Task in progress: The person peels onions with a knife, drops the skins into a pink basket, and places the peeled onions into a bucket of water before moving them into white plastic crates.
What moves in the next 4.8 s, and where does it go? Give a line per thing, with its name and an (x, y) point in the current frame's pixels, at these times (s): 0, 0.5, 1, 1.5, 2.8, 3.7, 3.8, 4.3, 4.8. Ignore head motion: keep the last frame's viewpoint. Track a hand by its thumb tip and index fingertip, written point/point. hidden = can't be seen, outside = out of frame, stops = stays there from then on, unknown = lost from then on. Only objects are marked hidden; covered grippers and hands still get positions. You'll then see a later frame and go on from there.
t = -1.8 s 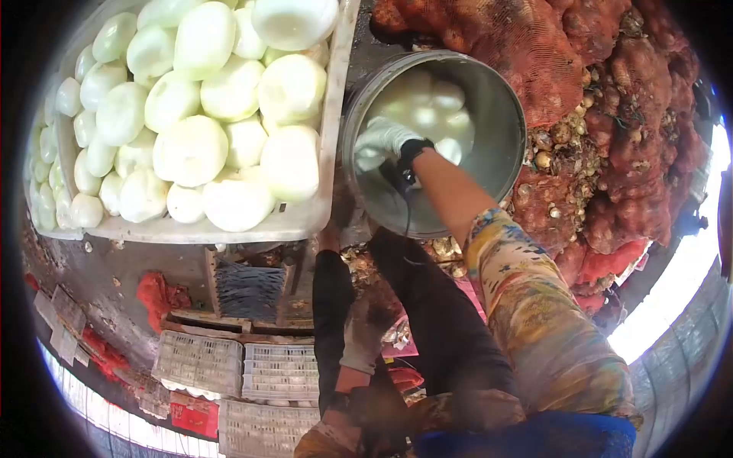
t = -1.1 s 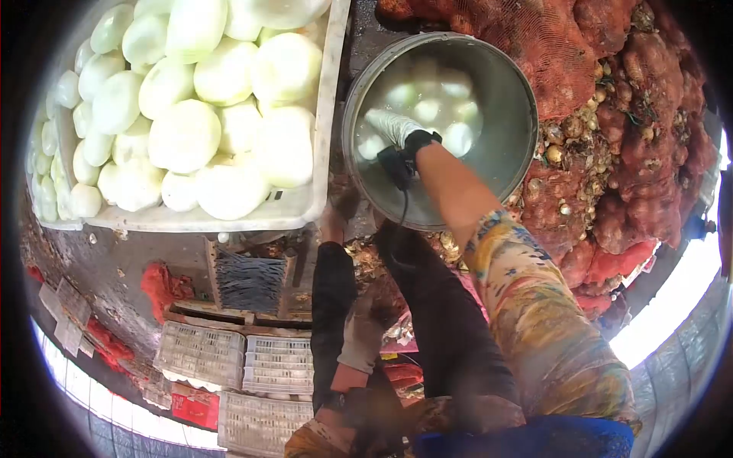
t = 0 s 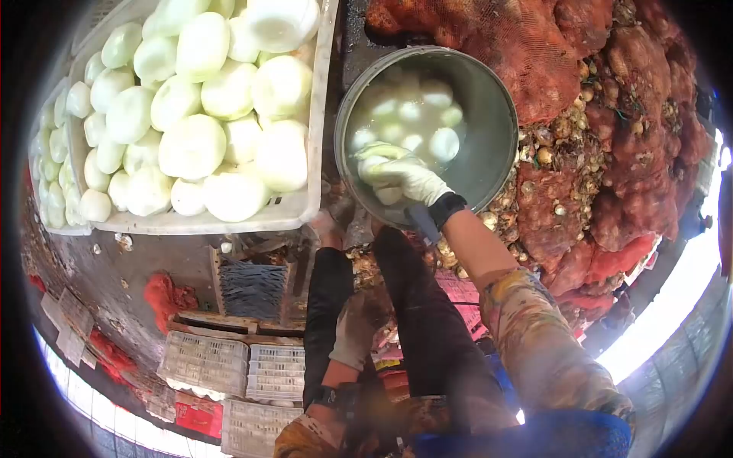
handful of small peeled onions: hidden hidden hidden hidden hidden (366, 160) (364, 157) (445, 118) (423, 101)
left hand: (362, 304)/(377, 294) (376, 316)/(373, 298) (368, 304)/(361, 291) (357, 300)/(367, 295) (363, 296)/(375, 292) (356, 298)/(365, 293) (352, 295)/(363, 291) (367, 295)/(371, 285) (362, 292)/(376, 282)
right hand: (372, 172)/(362, 156) (410, 140)/(383, 143) unknown

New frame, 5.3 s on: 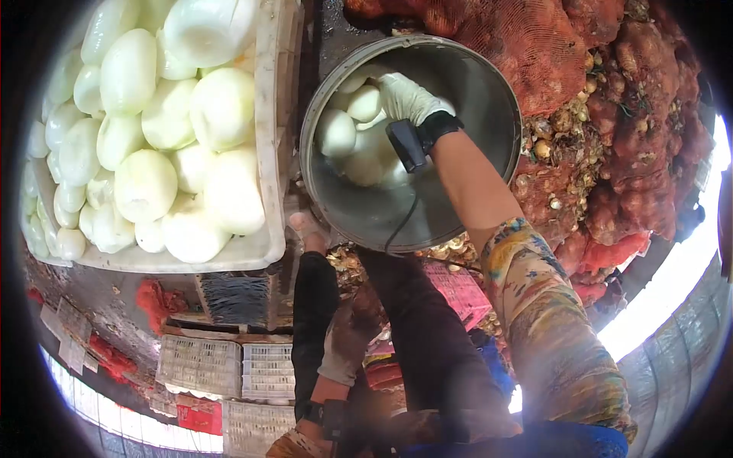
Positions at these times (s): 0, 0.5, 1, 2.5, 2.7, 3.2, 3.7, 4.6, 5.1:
handful of small peeled onions: (364, 102) (352, 142) (428, 214) hidden hidden hidden hidden hidden hidden
pair of peeled white onions: hidden hidden hidden (414, 159) (392, 179) (409, 169) hidden hidden hidden
left hand: (349, 316)/(362, 298) (366, 318)/(365, 308) (350, 323)/(345, 310) (352, 316)/(362, 306) (349, 317)/(362, 307) (334, 311)/(346, 304) (357, 318)/(355, 306) (355, 309)/(367, 294) (347, 307)/(358, 301)
right hand: (380, 104)/(368, 85) (335, 128)/(327, 132) (477, 187)/(425, 171) (403, 135)/(397, 145) (377, 168)/(378, 170) (477, 87)/(379, 117) (444, 96)/(416, 97) (372, 119)/(376, 111) (366, 161)/(364, 150)

